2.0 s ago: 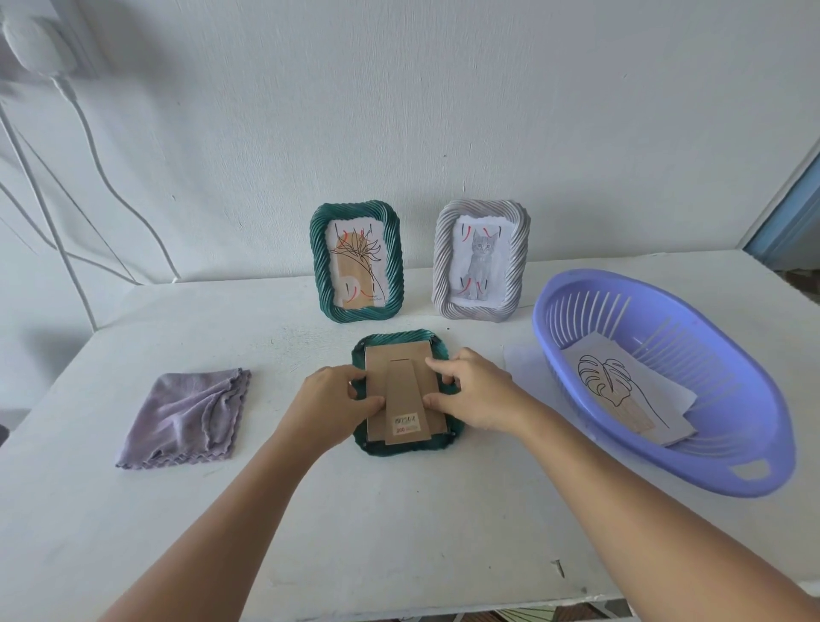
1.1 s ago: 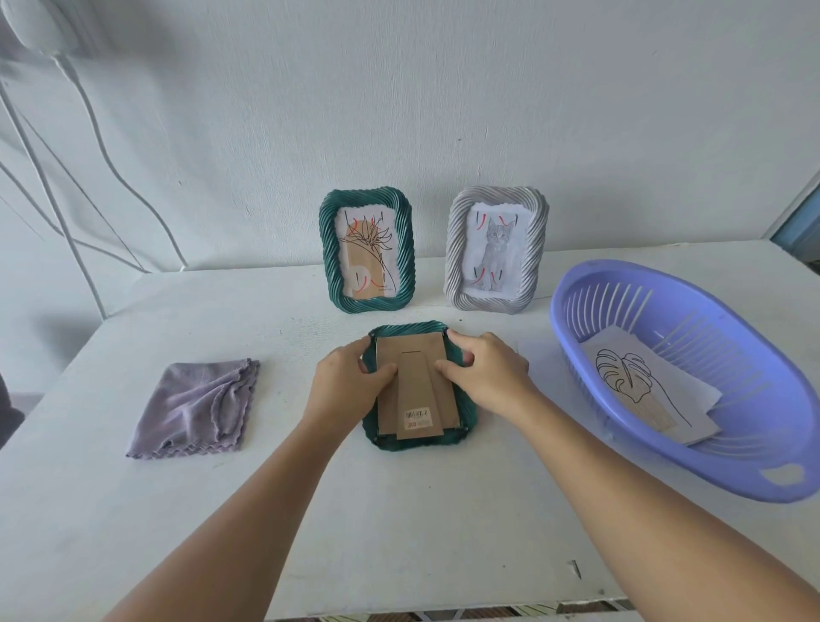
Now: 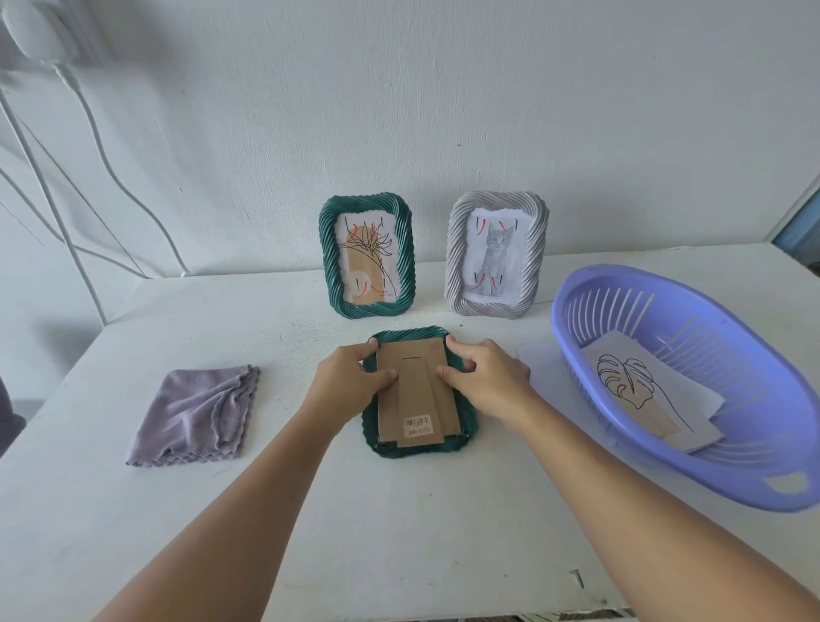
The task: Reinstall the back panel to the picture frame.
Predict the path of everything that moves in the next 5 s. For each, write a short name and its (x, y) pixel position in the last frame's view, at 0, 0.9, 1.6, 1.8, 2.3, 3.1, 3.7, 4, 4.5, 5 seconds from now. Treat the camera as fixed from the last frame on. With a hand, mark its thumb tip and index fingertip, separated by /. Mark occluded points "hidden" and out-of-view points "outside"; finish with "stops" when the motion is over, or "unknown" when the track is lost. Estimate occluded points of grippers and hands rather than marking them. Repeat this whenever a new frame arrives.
left hand: (393, 366)/(370, 335) (389, 444)/(390, 409) (385, 436)/(390, 417) (386, 431)/(391, 416) (406, 408)/(402, 368) (406, 406)/(400, 367) (403, 400)/(383, 354) (408, 396)/(373, 365) (412, 409)/(367, 363) (411, 397)/(373, 367)
right hand: (439, 359)/(445, 329) (407, 416)/(407, 368) (404, 416)/(407, 370) (404, 417)/(407, 372) (433, 431)/(424, 383) (445, 431)/(427, 399) (456, 376)/(442, 348) (453, 376)/(464, 341) (446, 424)/(446, 359) (456, 376)/(458, 348)

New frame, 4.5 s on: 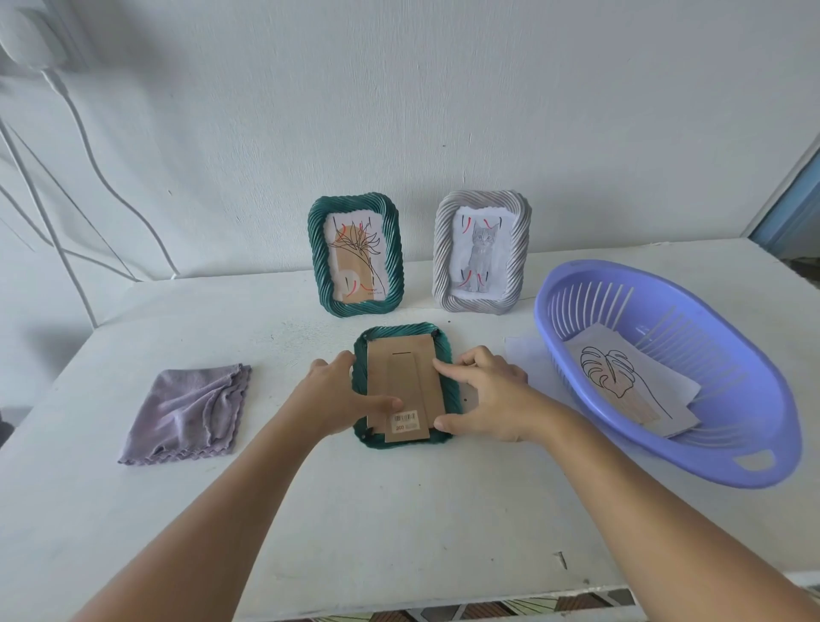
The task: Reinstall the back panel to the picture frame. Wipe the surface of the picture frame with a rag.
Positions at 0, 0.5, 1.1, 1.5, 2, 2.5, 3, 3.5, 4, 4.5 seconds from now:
green picture frame with gray drawing: (406, 385) (407, 385) (383, 344) (377, 335) (344, 310) (353, 362) (362, 376) (354, 394) stops
brown cardboard back panel: (405, 386) (406, 385) (381, 346) (376, 337) hidden hidden hidden hidden hidden hidden
left hand: (401, 403)/(357, 360) (399, 392)/(363, 364) (368, 349)/(318, 287) (362, 343)/(326, 284) (339, 279)/(311, 261) (297, 334)/(284, 295) (323, 372)/(303, 322) (319, 382)/(307, 350) (236, 367)/(231, 342) (169, 397)/(145, 356)
right hand: (435, 417)/(434, 354) (444, 370)/(446, 343) (418, 344)/(443, 289) (414, 350)/(433, 289) (371, 346)/(371, 262) (377, 327)/(392, 279) (388, 356)/(396, 303) (372, 369)/(386, 324) (378, 376)/(388, 335) (378, 376)/(388, 335)

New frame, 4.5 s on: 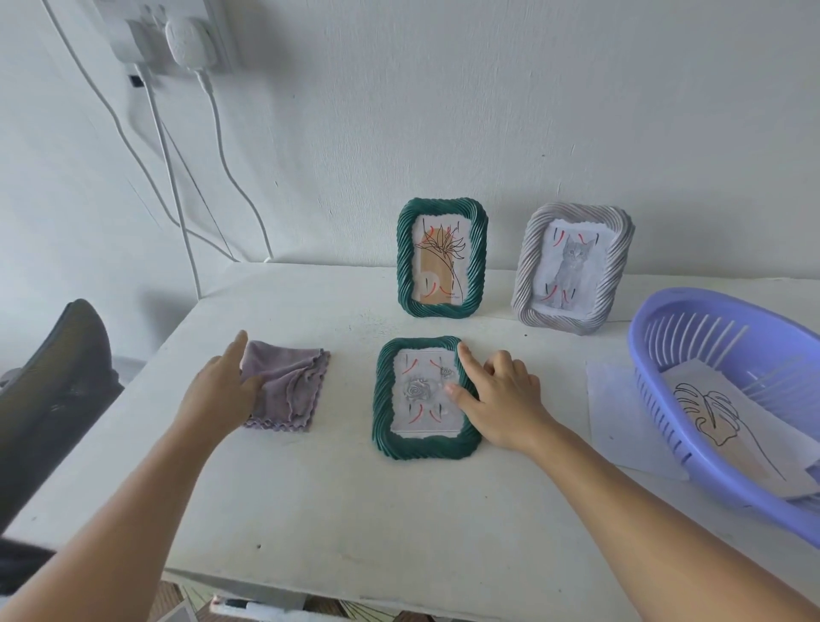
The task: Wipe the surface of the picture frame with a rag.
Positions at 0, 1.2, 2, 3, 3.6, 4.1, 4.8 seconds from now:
purple rag: (275, 386) (442, 398) (428, 398) (433, 384) (424, 385) (432, 388) (415, 378)
left hand: (258, 370)/(243, 330) (404, 390)/(399, 358) (396, 424)/(380, 341) (391, 442)/(383, 352) stops
right hand: (450, 380)/(463, 340) (453, 361)/(467, 309) (418, 381)/(419, 362) (432, 364)/(427, 357) (419, 374)/(407, 365) (427, 379)/(412, 368) (409, 364)/(401, 359)

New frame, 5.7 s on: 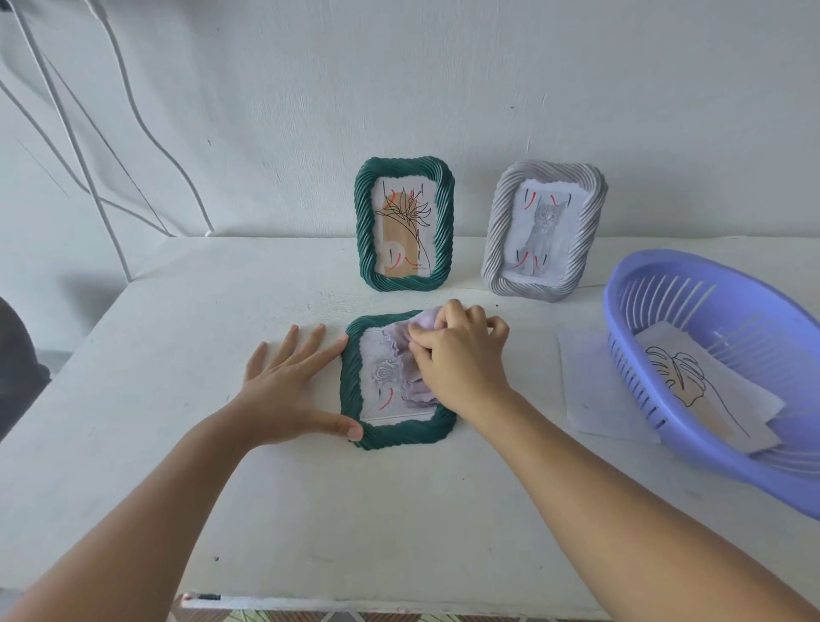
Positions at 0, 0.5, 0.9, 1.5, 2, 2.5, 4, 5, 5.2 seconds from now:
purple rag: (416, 358) (411, 363) (403, 377) (409, 402) (414, 403) (424, 401) (436, 375) (425, 380) (427, 380)
left hand: (359, 431)/(347, 334) (359, 432)/(346, 333) (360, 431)/(347, 333) (360, 432)/(346, 333) (359, 433)/(348, 334) (360, 431)/(348, 333) (360, 432)/(347, 333) (367, 372)/(337, 300) (402, 350)/(389, 300)
right hand: (413, 340)/(408, 332) (405, 351)/(395, 341) (392, 367)/(382, 360) (398, 401)/(380, 390) (403, 402)/(384, 391) (407, 396)/(389, 386) (423, 359)/(409, 350) (438, 360)/(424, 333) (444, 368)/(431, 337)

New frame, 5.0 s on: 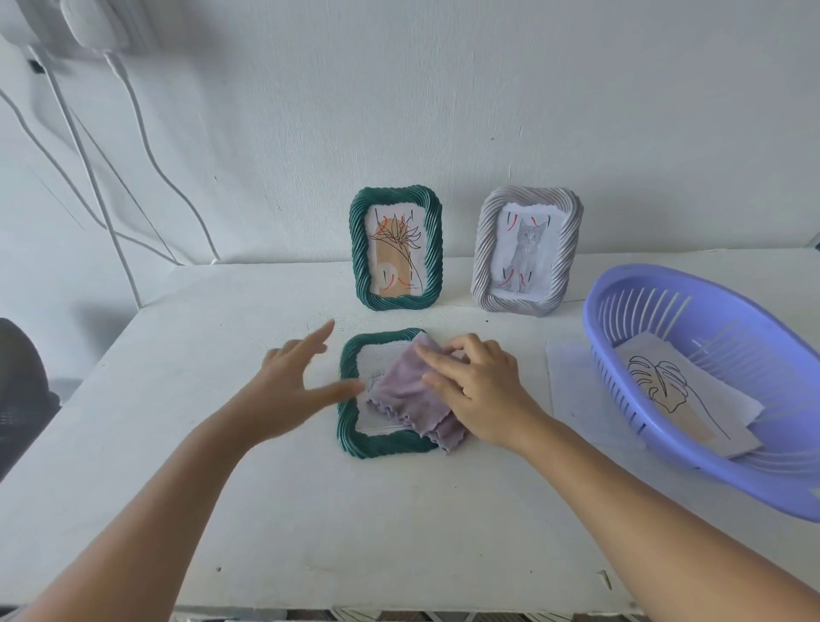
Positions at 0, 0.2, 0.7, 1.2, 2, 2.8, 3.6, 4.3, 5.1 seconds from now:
green picture frame with gray drawing: (391, 392) (391, 392) (391, 392) (391, 392) (393, 391) (379, 327) (296, 285) (267, 255) (268, 255)
purple rag: (416, 392) (419, 392) (392, 381) (284, 398) stops
left hand: (361, 386)/(333, 319) (395, 365)/(383, 318) (349, 359)/(339, 305) (240, 397)/(226, 345) (361, 380)/(339, 356) (343, 348)/(312, 275) (267, 316)/(235, 240) (242, 280)/(201, 220) (248, 281)/(205, 225)
right hand: (429, 373)/(416, 348) (435, 381)/(423, 352) (445, 351)/(444, 318) (426, 367)/(434, 325) (415, 375)/(433, 334) (403, 346)/(430, 269) (322, 307)/(339, 224) (292, 276)/(301, 209) (294, 277)/(307, 212)

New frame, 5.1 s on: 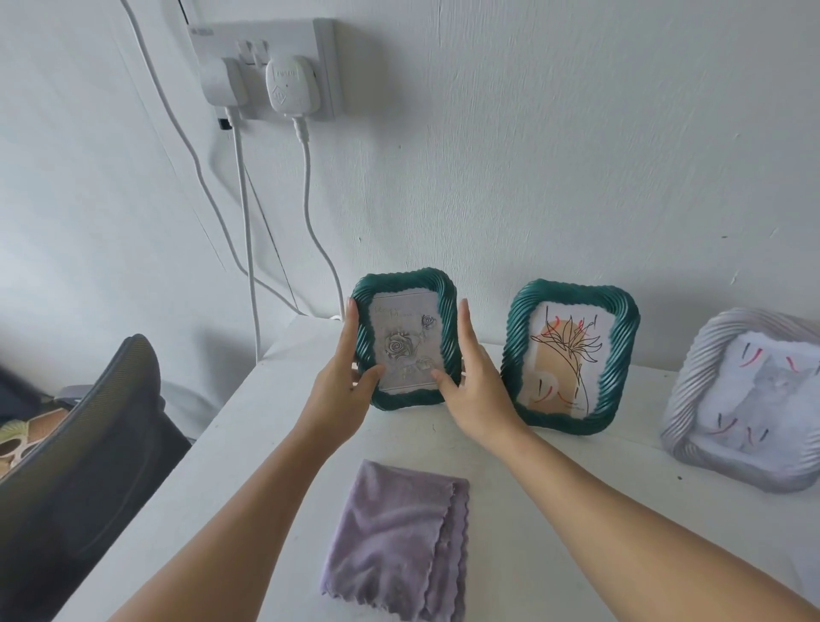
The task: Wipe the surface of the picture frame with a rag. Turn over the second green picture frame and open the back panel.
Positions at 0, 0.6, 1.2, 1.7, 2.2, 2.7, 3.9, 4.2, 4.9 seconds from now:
green picture frame with orange flower drawing: (569, 357) (569, 357) (570, 367) (580, 391) (595, 413) (637, 433) (594, 564) stops
left hand: (377, 363)/(349, 300) (528, 362)/(507, 292) (529, 371)/(525, 293) (540, 397)/(525, 313) (552, 423)/(534, 328) (694, 427)/(590, 326) (534, 477)/(531, 462) (551, 482)/(540, 466) (531, 473)/(538, 462)
right hand: (430, 368)/(463, 299) (591, 375)/(655, 314) (596, 394)/(658, 318) (619, 420)/(682, 334) (634, 441)/(710, 351) (663, 474)/(757, 387) (626, 534)/(647, 471) (639, 503)/(645, 474) (662, 494)/(646, 500)

